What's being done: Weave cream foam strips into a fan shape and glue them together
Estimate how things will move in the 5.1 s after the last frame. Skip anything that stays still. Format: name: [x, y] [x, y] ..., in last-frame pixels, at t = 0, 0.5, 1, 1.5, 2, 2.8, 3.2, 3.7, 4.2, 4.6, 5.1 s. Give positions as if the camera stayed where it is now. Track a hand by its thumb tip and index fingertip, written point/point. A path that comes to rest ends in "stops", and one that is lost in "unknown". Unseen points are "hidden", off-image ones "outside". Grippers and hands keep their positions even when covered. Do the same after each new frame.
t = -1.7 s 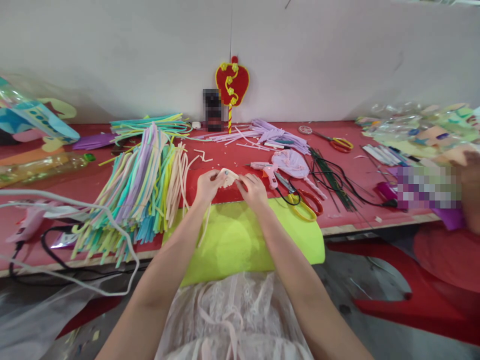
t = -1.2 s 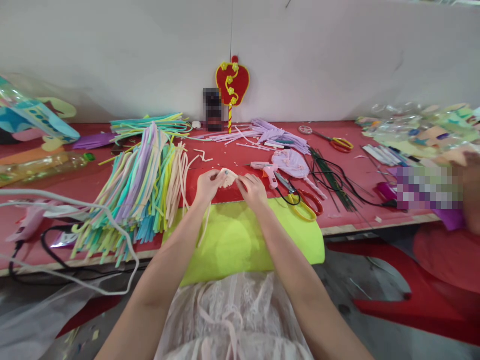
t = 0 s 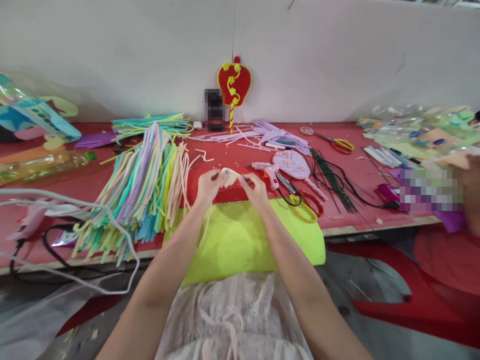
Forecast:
cream woven fan piece with long tail: [229, 177] [230, 177] [230, 177] [230, 177] [229, 177] [228, 177] [229, 178] [229, 178] [232, 174] [255, 158] [230, 178]
left hand: [227, 172]/[226, 180] [227, 172]/[226, 179] [228, 172]/[227, 179] [226, 170]/[227, 177] [225, 170]/[226, 177] [224, 170]/[225, 177] [224, 170]/[224, 179] [223, 171]/[222, 179] [220, 166]/[226, 174] [190, 162]/[205, 167] [219, 164]/[232, 179]
right hand: [241, 178]/[239, 180] [241, 178]/[239, 180] [241, 178]/[239, 181] [240, 178]/[238, 181] [239, 180]/[237, 183] [238, 180]/[236, 183] [238, 180]/[236, 183] [238, 181]/[235, 183] [246, 175]/[244, 177] [267, 169]/[262, 169] [247, 184]/[241, 177]

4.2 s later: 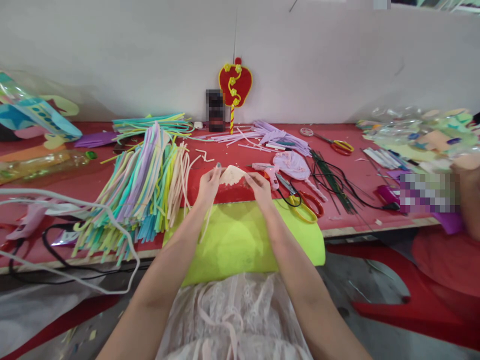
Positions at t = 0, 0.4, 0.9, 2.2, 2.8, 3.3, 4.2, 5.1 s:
cream woven fan piece with long tail: [233, 175] [255, 159] [230, 179] [235, 179] [232, 179] [230, 187] stops
left hand: [220, 167]/[226, 174] [191, 162]/[206, 167] [220, 165]/[233, 180] [232, 174]/[231, 177] [221, 168]/[223, 175] [186, 166]/[172, 155] [232, 193]/[231, 185] [227, 190]/[228, 183]
right hand: [247, 176]/[244, 178] [268, 170]/[262, 170] [247, 184]/[242, 178] [249, 174]/[247, 179] [245, 176]/[244, 178] [240, 179]/[243, 185] [243, 181]/[246, 187] [240, 152]/[240, 152]

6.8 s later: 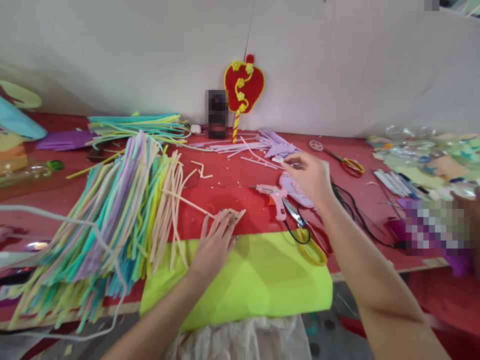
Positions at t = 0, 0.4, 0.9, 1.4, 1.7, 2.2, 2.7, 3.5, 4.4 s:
small cream strip snippet: [277, 160] [246, 210] [243, 214] [242, 214] [243, 213] [245, 209] [244, 209] [242, 212] [242, 213]
right hand: [282, 162]/[282, 159] [252, 213]/[247, 212] [246, 217]/[239, 216] [248, 218]/[241, 216] [247, 216]/[242, 215] [249, 212]/[245, 210] [249, 213]/[245, 211] [246, 215]/[241, 214] [246, 216]/[241, 215]

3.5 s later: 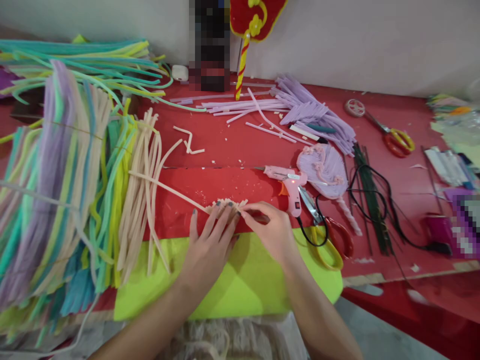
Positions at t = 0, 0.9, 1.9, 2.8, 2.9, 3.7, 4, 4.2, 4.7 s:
small cream strip snippet: [240, 209] [240, 210] [258, 195] [291, 93] [288, 95] [280, 111] [281, 109] [284, 110] [266, 129]
right hand: [246, 213]/[240, 211] [246, 215]/[238, 213] [267, 205]/[258, 199] [292, 95]/[291, 92] [291, 97]/[290, 97] [283, 106]/[283, 113] [280, 111]/[280, 113] [279, 111]/[279, 114] [271, 130]/[272, 131]

